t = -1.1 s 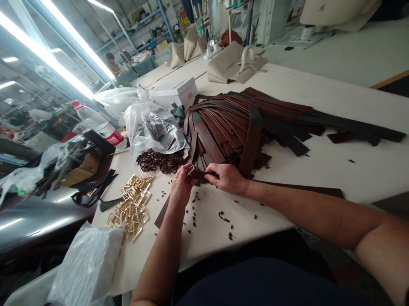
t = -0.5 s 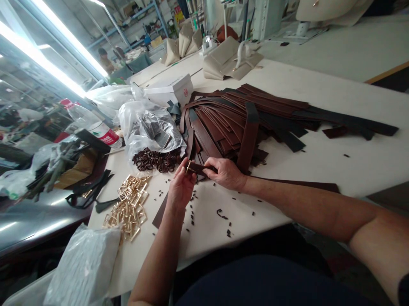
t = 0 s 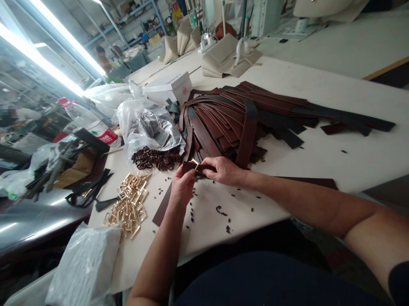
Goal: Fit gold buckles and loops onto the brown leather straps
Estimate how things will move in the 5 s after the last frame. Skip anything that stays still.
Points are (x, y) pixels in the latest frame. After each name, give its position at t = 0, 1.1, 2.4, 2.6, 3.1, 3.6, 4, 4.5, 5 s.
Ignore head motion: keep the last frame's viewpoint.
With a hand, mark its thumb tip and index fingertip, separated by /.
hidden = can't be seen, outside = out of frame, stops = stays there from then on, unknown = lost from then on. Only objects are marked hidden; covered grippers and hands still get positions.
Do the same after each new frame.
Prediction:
brown leather strap: (268, 177) (269, 178) (203, 171) (203, 171) (204, 169) (205, 170) (206, 171) (260, 177) (266, 176)
gold buckle: (195, 164) (200, 163) (194, 167) (195, 167) (198, 167) (200, 171) (199, 172) (199, 173) (199, 169)
left hand: (195, 170)/(191, 163) (199, 170)/(198, 166) (193, 167)/(190, 166) (196, 168)/(193, 167) (194, 167)/(191, 165) (188, 166)/(187, 166) (186, 166)/(183, 168) (193, 170)/(190, 170) (192, 170)/(191, 162)

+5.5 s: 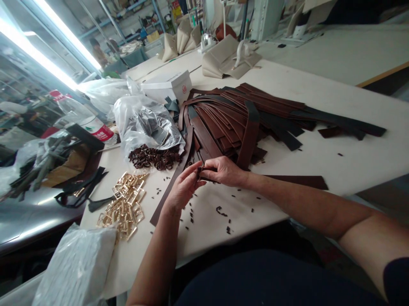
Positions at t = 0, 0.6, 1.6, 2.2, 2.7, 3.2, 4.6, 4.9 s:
brown leather strap: (268, 177) (261, 168) (182, 145) (188, 140) (186, 132) (187, 142) (192, 148) (190, 148)
gold buckle: (200, 171) (203, 177) (190, 167) (196, 168) (201, 168) (201, 169) (200, 170) (199, 171)
left hand: (196, 172)/(199, 163) (199, 179)/(197, 169) (190, 172)/(193, 170) (201, 170)/(203, 176) (188, 173)/(194, 174) unknown
right hand: (197, 174)/(207, 176) (204, 167)/(209, 169) (196, 174)/(197, 172) (197, 165)/(194, 169) (199, 160)/(199, 162) (199, 161)/(202, 163) (197, 165)/(204, 166) (198, 168)/(204, 169)

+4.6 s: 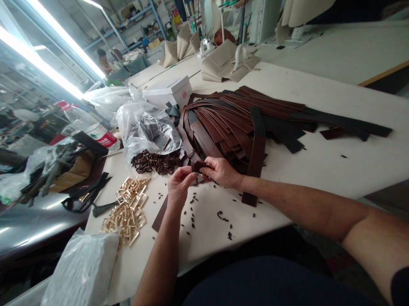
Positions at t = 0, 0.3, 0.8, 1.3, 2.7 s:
brown leather strap: (191, 153) (190, 153) (190, 156) (189, 157) (152, 150)
left hand: (196, 173)/(191, 173) (194, 172)/(189, 165) (194, 174)/(191, 167) (199, 176)/(195, 170) (194, 172)/(191, 170)

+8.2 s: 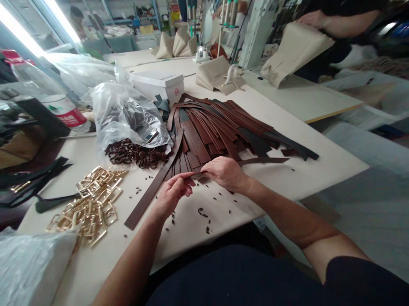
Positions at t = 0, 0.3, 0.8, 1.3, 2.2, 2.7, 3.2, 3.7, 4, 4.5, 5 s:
brown leather strap: (242, 162) (231, 166) (227, 166) (230, 170) (235, 172) (241, 173) (244, 176) (245, 175) (241, 175) (236, 176) (243, 179)
small brown leather loop: hidden hidden hidden hidden hidden (151, 161) (165, 173) (175, 168) (177, 169) (185, 175) (186, 172)
left hand: (188, 178)/(193, 177) (182, 173)/(183, 182) (180, 173)/(182, 180) (186, 177)/(187, 176) (166, 169)/(168, 173) (155, 163)/(153, 159) (162, 169)/(163, 173) (170, 164)/(170, 168) (175, 164)/(173, 166) (183, 172)/(183, 169) (186, 175)/(186, 179)
right hand: (202, 173)/(202, 173) (187, 178)/(187, 167) (185, 177)/(188, 173) (186, 178)/(191, 178) (189, 169)/(190, 170) (189, 171)/(190, 173) (192, 171)/(194, 172) (193, 168)/(195, 170) (190, 170)/(193, 173) (187, 176)/(192, 179) (186, 179)/(186, 173)

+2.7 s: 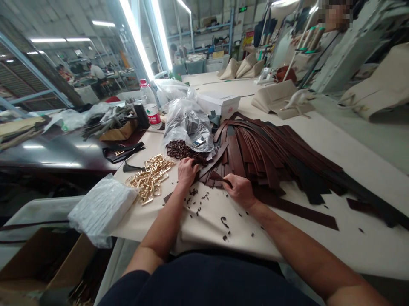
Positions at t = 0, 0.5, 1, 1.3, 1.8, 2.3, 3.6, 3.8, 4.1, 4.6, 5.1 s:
brown leather strap: (278, 202) (281, 207) (282, 207) (277, 204) (271, 203) (279, 209) (281, 212) (279, 213) (279, 213) (286, 217) (285, 214)
small brown leather loop: (195, 162) (204, 175) (213, 174) (214, 175) (220, 183) (221, 181) hidden hidden hidden hidden hidden
gold buckle: hidden hidden hidden hidden hidden hidden (171, 167) (188, 162) (212, 165) (218, 171) (217, 172)
left hand: (197, 165)/(196, 161) (203, 171)/(202, 174) (210, 169)/(208, 172) (214, 170)/(211, 172) (218, 179)/(219, 178) (220, 183)/(219, 187) (172, 168)/(170, 172) (189, 163)/(186, 167) (211, 166)/(207, 166) (214, 173)/(212, 172) (217, 170)/(215, 168)

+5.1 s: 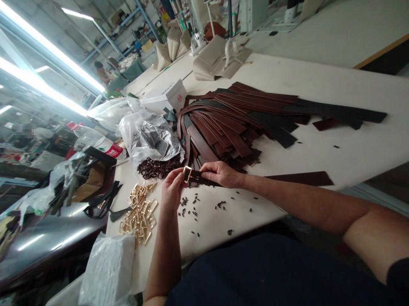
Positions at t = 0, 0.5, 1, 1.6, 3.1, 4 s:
brown leather strap: (263, 178) (262, 178) (272, 178) (270, 178) (266, 179) (260, 178)
gold buckle: (187, 174) (200, 172) stops
left hand: (184, 174)/(185, 170) (199, 177)/(196, 167) (198, 175)/(197, 173) (200, 178)/(199, 176) (194, 174)/(192, 173) unknown
right hand: (199, 176)/(200, 178) (202, 173)/(201, 174) (205, 180)/(204, 183) (200, 182)/(203, 186) (201, 181)/(210, 184) (200, 176)/(207, 180)

